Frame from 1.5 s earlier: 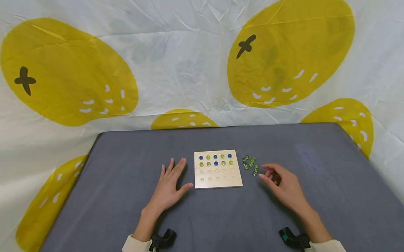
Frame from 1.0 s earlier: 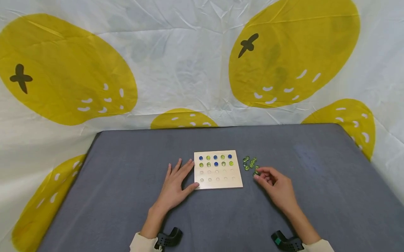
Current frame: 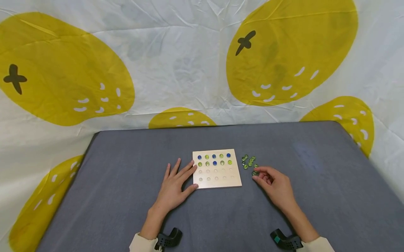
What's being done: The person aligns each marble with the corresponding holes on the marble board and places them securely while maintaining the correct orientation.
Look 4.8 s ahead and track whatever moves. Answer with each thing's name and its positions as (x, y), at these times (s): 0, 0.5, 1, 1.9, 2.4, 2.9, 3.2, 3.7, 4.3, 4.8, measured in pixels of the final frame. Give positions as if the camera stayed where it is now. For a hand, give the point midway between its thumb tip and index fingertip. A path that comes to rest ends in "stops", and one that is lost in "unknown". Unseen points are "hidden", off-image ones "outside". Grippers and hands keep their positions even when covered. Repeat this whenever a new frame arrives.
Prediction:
green glass marble: (254, 174) (253, 174) (253, 174) (253, 176) (253, 175) (249, 173) (239, 171) (223, 168) (207, 169) (203, 169)
right hand: (259, 175) (258, 176) (258, 176) (257, 179) (257, 178) (253, 176) (243, 173) (228, 171) (211, 171) (205, 171)

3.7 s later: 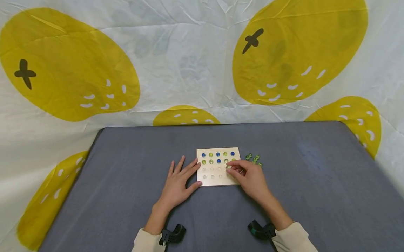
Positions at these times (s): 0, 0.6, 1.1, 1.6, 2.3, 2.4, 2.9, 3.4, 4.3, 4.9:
green glass marble: (228, 167) (212, 168) (207, 167) (205, 168) stops
right hand: (232, 169) (215, 169) (209, 169) (208, 170) (207, 169) (207, 169) (207, 170) (207, 170) (217, 167) (243, 165)

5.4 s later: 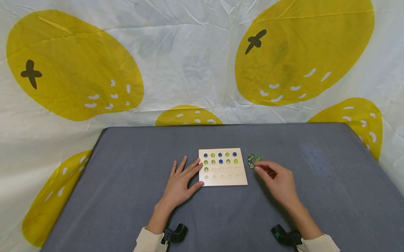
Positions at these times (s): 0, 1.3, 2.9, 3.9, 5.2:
green glass marble: hidden (262, 170) (261, 172) (256, 169) (237, 165)
right hand: (261, 167) (267, 172) (265, 175) (260, 170) (241, 166)

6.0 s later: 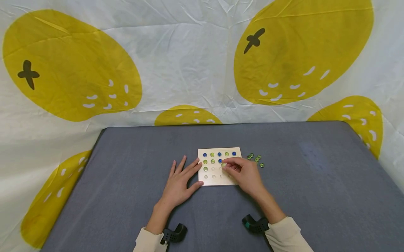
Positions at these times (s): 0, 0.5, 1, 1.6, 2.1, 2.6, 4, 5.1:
green glass marble: (223, 165) (217, 165) (215, 167) (214, 168) (214, 168) hidden (213, 168) (213, 168)
right hand: (226, 166) (220, 167) (217, 169) stops

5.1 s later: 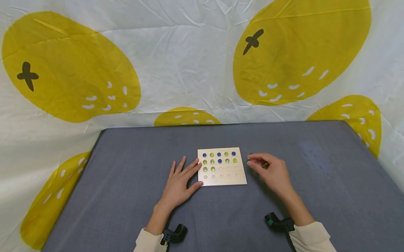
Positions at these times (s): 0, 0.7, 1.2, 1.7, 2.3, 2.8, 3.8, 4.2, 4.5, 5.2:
green glass marble: (262, 165) (262, 165) (261, 165) (262, 165) (262, 165) (262, 165) (262, 164) (261, 162) (258, 161) (249, 160)
right hand: (253, 161) (266, 162) (266, 165) (265, 167) (265, 167) (265, 167) (266, 165) (266, 163) (262, 163) (252, 161)

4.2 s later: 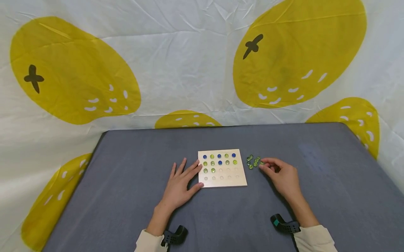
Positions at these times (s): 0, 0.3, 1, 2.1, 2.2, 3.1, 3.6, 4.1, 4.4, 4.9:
green glass marble: (261, 163) (257, 162) (249, 161) (228, 163) (228, 164) (223, 169) stops
right hand: (266, 164) (262, 164) (252, 162) (231, 165) (231, 165) (225, 170) stops

